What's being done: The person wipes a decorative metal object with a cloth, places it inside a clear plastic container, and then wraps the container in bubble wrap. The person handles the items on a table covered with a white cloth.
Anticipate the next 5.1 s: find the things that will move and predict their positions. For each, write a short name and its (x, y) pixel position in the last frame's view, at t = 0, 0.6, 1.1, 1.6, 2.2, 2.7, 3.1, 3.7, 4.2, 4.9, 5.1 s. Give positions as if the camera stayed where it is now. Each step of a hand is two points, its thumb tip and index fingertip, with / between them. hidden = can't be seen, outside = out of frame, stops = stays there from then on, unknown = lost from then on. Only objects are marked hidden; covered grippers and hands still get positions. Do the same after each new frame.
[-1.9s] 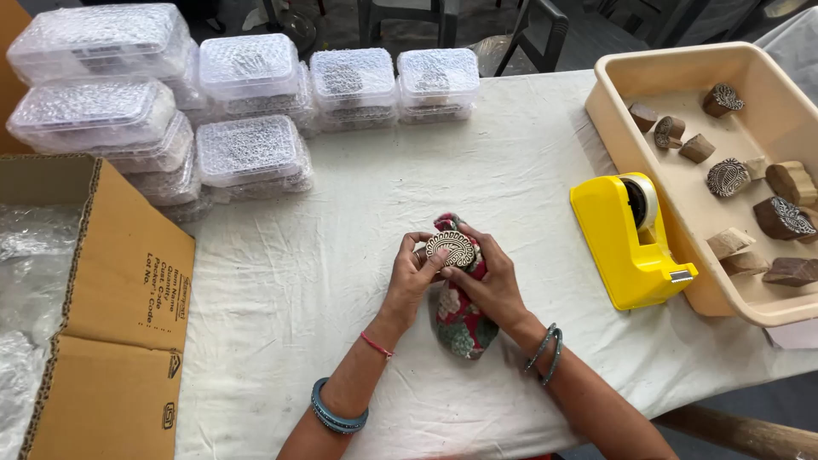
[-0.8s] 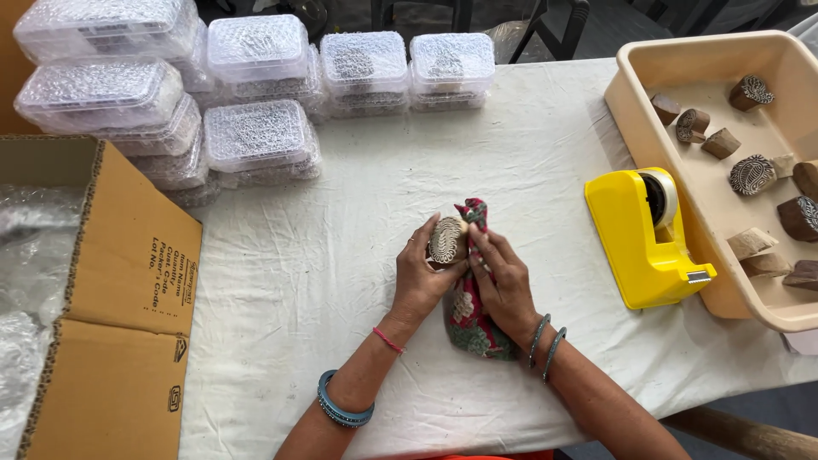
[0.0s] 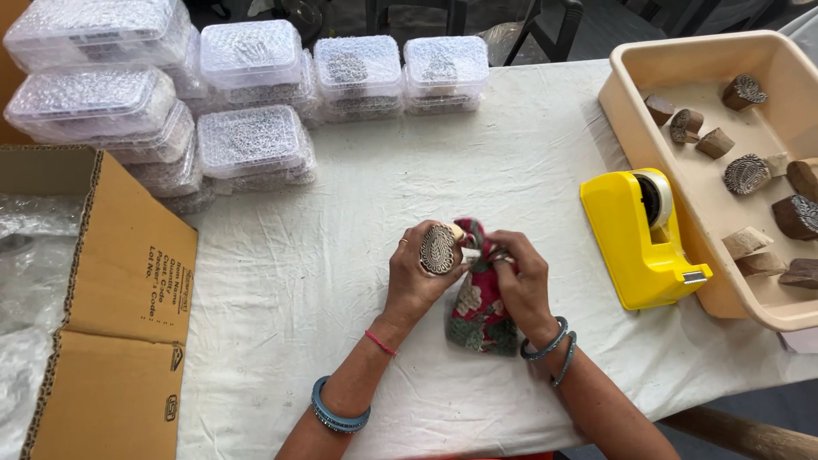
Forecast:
carved wooden printing block: (440, 249) (448, 242) (448, 250) (470, 257) (446, 242) (458, 245) (446, 234) (443, 226) (449, 246) (460, 246) (461, 248)
red and green floral cloth: (478, 300) (461, 304) (471, 293) (477, 305) (479, 300) (474, 300) (470, 308) (467, 317) (476, 295) (475, 302) (470, 308)
left hand: (472, 265)/(435, 222) (454, 262)/(436, 222) (466, 268)/(443, 224) (479, 283)/(466, 227) (441, 246)/(426, 209) (448, 247)/(446, 229) (458, 255)/(441, 220) (444, 245)/(427, 214) (434, 236)/(440, 220) (468, 269)/(450, 215) (472, 272)/(456, 217)
right hand: (500, 258)/(486, 239) (466, 274)/(451, 256) (485, 257)/(475, 234) (485, 246)/(477, 231) (489, 249)/(487, 236) (461, 266)/(479, 223) (466, 260)/(471, 251) (453, 279)/(455, 265) (467, 258)/(467, 233) (491, 246)/(477, 231) (474, 253)/(468, 233)

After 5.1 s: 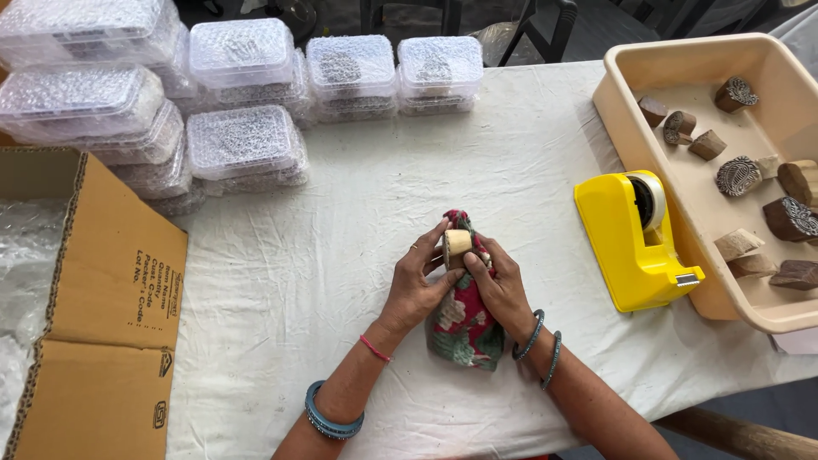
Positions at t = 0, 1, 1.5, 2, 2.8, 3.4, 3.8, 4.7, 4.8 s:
carved wooden printing block: (456, 249) (424, 252) (324, 219) (363, 234) (392, 253) (410, 244) (411, 258) (426, 266) (431, 266)
red and green floral cloth: (465, 309) (488, 299) (440, 190) (512, 364) (398, 229) (410, 262) (475, 289) (458, 253) (462, 253)
left hand: (467, 274)/(451, 218) (431, 268)/(392, 203) (345, 226)/(278, 196) (379, 249)/(332, 202) (402, 271)/(373, 210) (400, 270)/(376, 211) (419, 277)/(396, 241) (437, 290)/(421, 237) (430, 278)/(425, 238)
right hand: (469, 254)/(463, 234) (486, 263)/(462, 249) (416, 162)/(393, 143) (520, 371)/(504, 377) (398, 268)/(391, 236) (428, 302)/(407, 283) (467, 324)/(467, 267) (446, 254)/(443, 238) (448, 255)/(447, 241)

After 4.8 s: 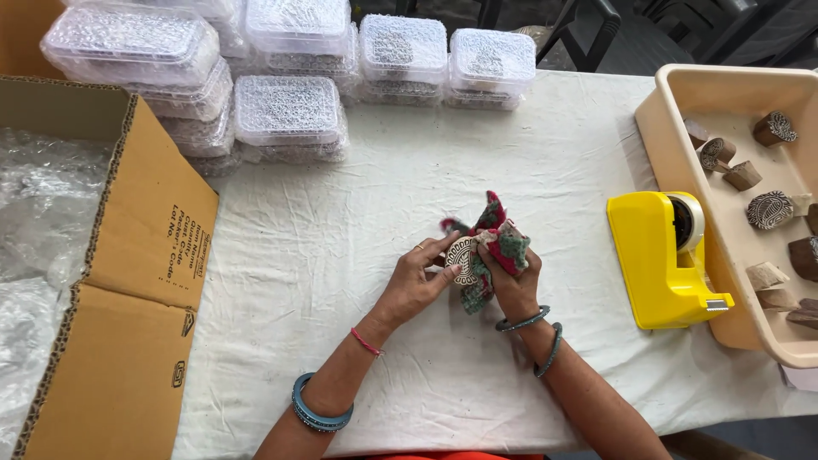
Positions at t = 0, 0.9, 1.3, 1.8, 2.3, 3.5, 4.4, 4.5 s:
carved wooden printing block: (463, 259) (446, 243) (452, 249) (448, 244) (461, 240) (431, 243) (433, 237) (447, 246)
red and green floral cloth: (493, 250) (500, 245) (492, 250) (485, 255) (495, 251) (467, 264) (497, 247) (493, 249)
left hand: (463, 271)/(460, 231) (448, 255)/(438, 218) (448, 255)/(444, 219) (444, 250)/(426, 234) (462, 266)/(449, 241) (434, 250)/(426, 220) (436, 253)/(421, 218) (447, 259)/(433, 220)
right hand: (479, 250)/(479, 237) (490, 248)/(494, 232) (469, 262)/(472, 240) (461, 265)/(470, 231) (482, 253)/(486, 235) (440, 276)/(460, 235) (479, 254)/(491, 238) (482, 250)/(494, 227)

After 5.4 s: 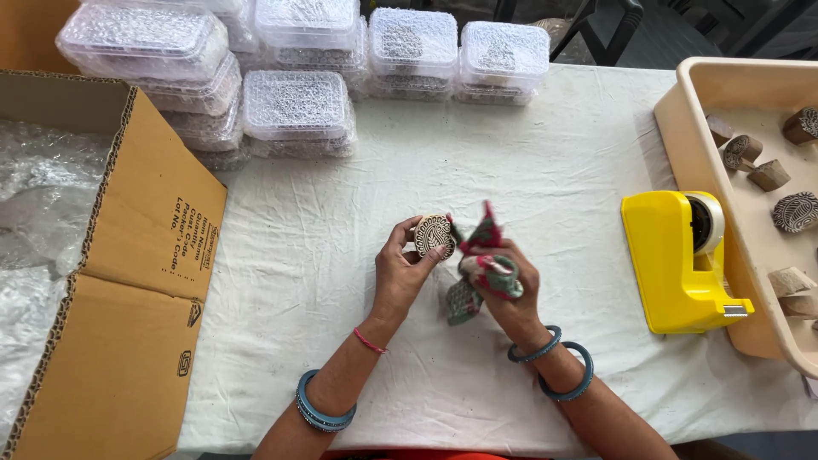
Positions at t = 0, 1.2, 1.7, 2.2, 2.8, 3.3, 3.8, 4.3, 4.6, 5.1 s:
carved wooden printing block: (435, 238) (460, 243) (464, 265) (456, 260) (459, 259) (472, 221) (483, 207) (482, 202) (502, 215) (549, 215)
red and green floral cloth: (483, 267) (452, 273) (496, 261) (493, 262) (486, 266) (591, 294) (637, 280) (495, 236) (615, 309) (646, 328)
left hand: (442, 247)/(422, 219) (458, 281)/(457, 239) (476, 305)/(467, 235) (472, 301)/(462, 231) (477, 293)/(465, 228) (481, 245)/(467, 189) (489, 239)/(472, 174) (477, 224)/(461, 163) (502, 243)/(492, 172) (543, 241)/(536, 180)
right hand: (464, 277)/(468, 258) (436, 306)/(440, 279) (491, 256)/(479, 235) (487, 257)/(474, 240) (475, 259)/(462, 244) (581, 298)/(582, 266) (612, 292)/(622, 263) (496, 256)/(483, 229) (584, 321)/(589, 299) (603, 339)/(610, 313)

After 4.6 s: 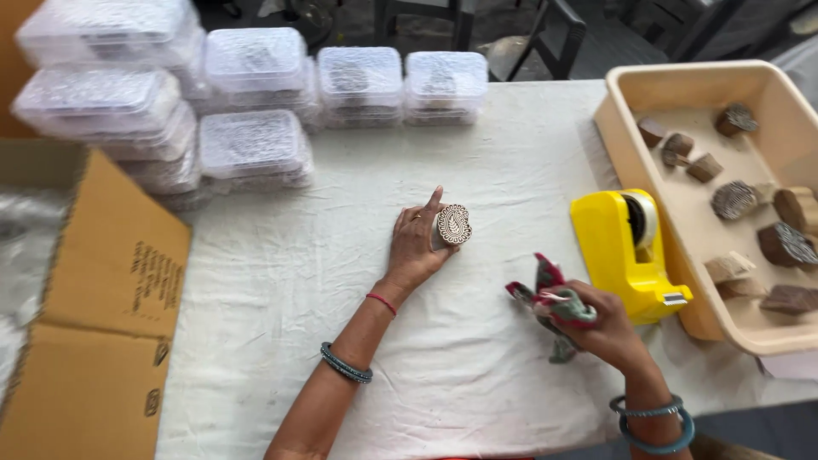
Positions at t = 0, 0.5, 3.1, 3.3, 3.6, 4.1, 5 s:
carved wooden printing block: (452, 226) (500, 221) hidden hidden (481, 217) stops
red and green floral cloth: (553, 304) (583, 319) hidden hidden (550, 279) (550, 279) (323, 316)
clear hinged plastic container: hidden hidden hidden outside outside (373, 230) (355, 254)
left hand: (460, 252)/(439, 185) (501, 246)/(485, 189) outside outside outside (328, 300)/(386, 276) (310, 266)/(309, 249)
right hand: (541, 319)/(544, 297) (561, 335)/(564, 308) unknown

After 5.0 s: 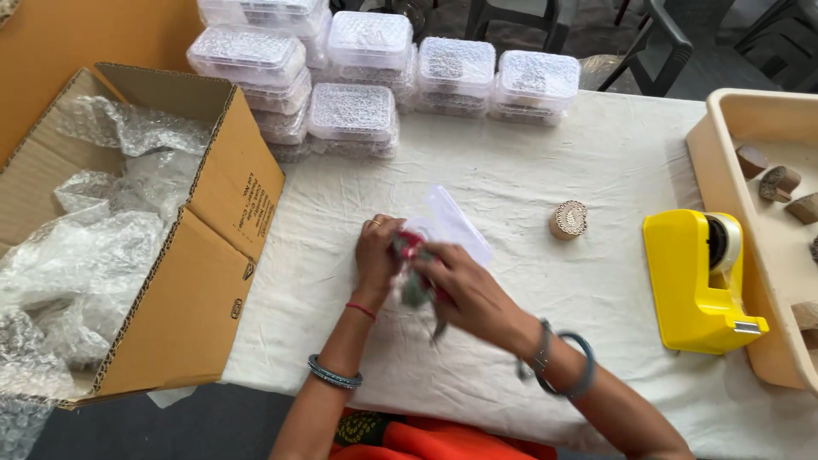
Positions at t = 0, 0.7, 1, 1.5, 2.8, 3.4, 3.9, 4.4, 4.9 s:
red and green floral cloth: (418, 272) (420, 245) (415, 264) (418, 254) (446, 258) (511, 265) (473, 220) (442, 249) (458, 246)
clear hinged plastic container: (441, 233) (448, 227) (450, 230) (438, 228) (459, 233) (454, 240) (458, 252) (467, 259) (453, 239)
left hand: (400, 234)/(401, 220) (405, 232)/(409, 224) (403, 231)/(408, 222) (414, 231)/(422, 217) (429, 224)/(440, 213) (425, 221)/(431, 211) (435, 235)/(441, 232) (440, 252)/(439, 229) (456, 265)/(451, 221)
right hand: (443, 297)/(419, 263) (434, 272)/(422, 238) (423, 293)/(419, 268) (422, 282)/(410, 246) (443, 261)/(448, 260) (521, 259)/(510, 245) (473, 236)/(475, 199) (457, 262)/(439, 230) (466, 251)/(463, 232)

